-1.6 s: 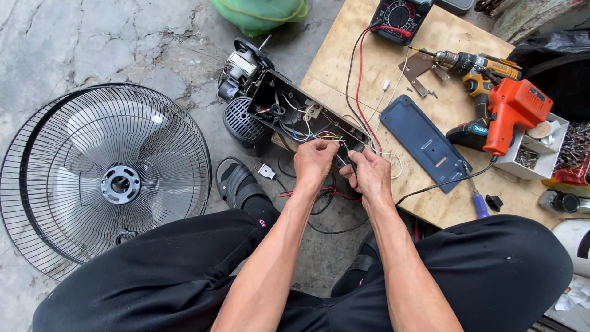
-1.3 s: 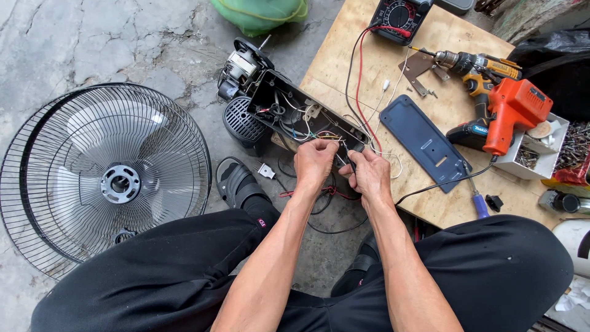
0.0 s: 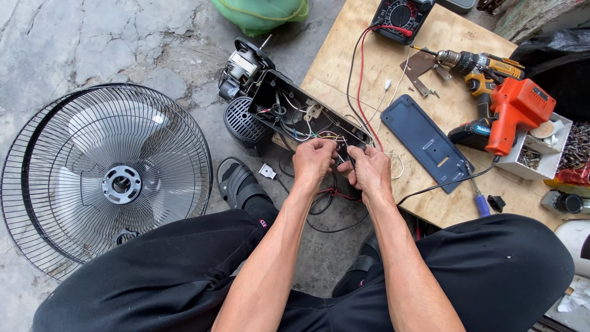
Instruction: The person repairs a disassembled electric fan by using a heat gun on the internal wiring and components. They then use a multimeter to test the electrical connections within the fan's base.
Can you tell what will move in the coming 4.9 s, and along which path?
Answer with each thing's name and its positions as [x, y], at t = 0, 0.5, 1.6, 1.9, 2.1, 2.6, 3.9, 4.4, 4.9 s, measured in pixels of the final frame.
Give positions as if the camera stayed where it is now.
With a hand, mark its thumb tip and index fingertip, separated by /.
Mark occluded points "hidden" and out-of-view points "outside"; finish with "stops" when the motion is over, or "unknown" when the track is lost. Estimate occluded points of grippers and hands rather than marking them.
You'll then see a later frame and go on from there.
black fan base housing with wiring and motor: [304, 117] [314, 114] [319, 115] [317, 116] stops
red multimeter probe: hidden hidden [286, 173] [287, 170] [287, 170] [285, 177] [283, 171] [314, 165] [358, 155]
black multimeter probe: [350, 158] [350, 156] [351, 153] [351, 153] [351, 153] [352, 153] [352, 155] [364, 156] [376, 164]
left hand: [335, 146]/[336, 147] [337, 146]/[336, 148] [336, 141]/[338, 141] [334, 141]/[337, 142] [335, 142]/[338, 143] [336, 142]/[338, 143] [334, 139]/[337, 143] [320, 137]/[318, 134] [334, 165]/[347, 137]
right hand: [351, 148]/[351, 152] [352, 147]/[349, 157] [353, 147]/[352, 154] [352, 148]/[352, 155] [352, 148]/[352, 155] [352, 148]/[351, 154] [351, 148]/[349, 155] [359, 166]/[367, 152] [361, 170]/[363, 164]

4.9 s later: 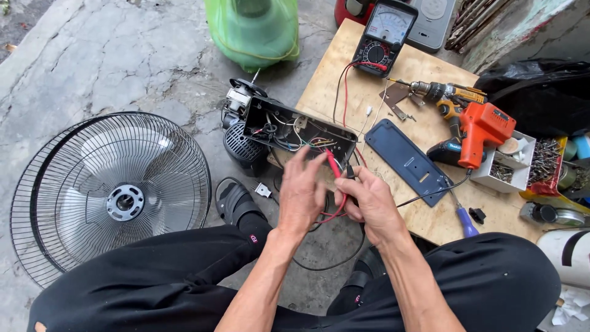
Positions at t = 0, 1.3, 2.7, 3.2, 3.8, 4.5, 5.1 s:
red multimeter probe: [335, 168] [305, 151] stops
black multimeter probe: [350, 175] [364, 155] stops
left hand: [316, 180]/[325, 153] [312, 145]/[318, 144] [304, 150]/[309, 151] stops
right hand: [338, 181]/[340, 177] [344, 152]/[346, 145] [345, 157]/[347, 154] stops

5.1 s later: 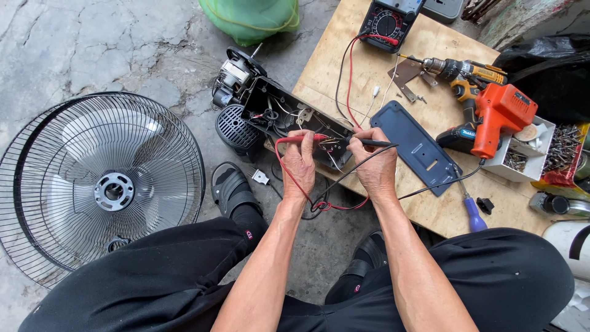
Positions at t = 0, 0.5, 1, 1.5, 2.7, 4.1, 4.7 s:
red multimeter probe: [305, 138] [307, 137] [306, 137] [307, 137] [304, 145] [308, 158] [310, 154]
left hand: [311, 132]/[312, 133] [312, 131]/[313, 132] [315, 131]/[316, 131] [318, 132]/[316, 131] [313, 140]/[314, 137] [323, 153]/[316, 147] [323, 148]/[319, 141]

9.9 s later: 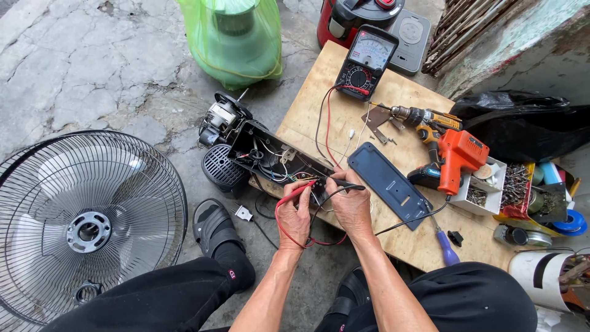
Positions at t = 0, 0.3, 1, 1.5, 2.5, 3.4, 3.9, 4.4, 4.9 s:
left hand: [308, 187]/[307, 181] [307, 187]/[307, 181] [308, 186]/[306, 181] [301, 187]/[298, 182] [302, 181]/[300, 178] [300, 188]/[297, 184] [301, 195]/[299, 191] [303, 193]/[300, 188] [305, 189]/[304, 186]

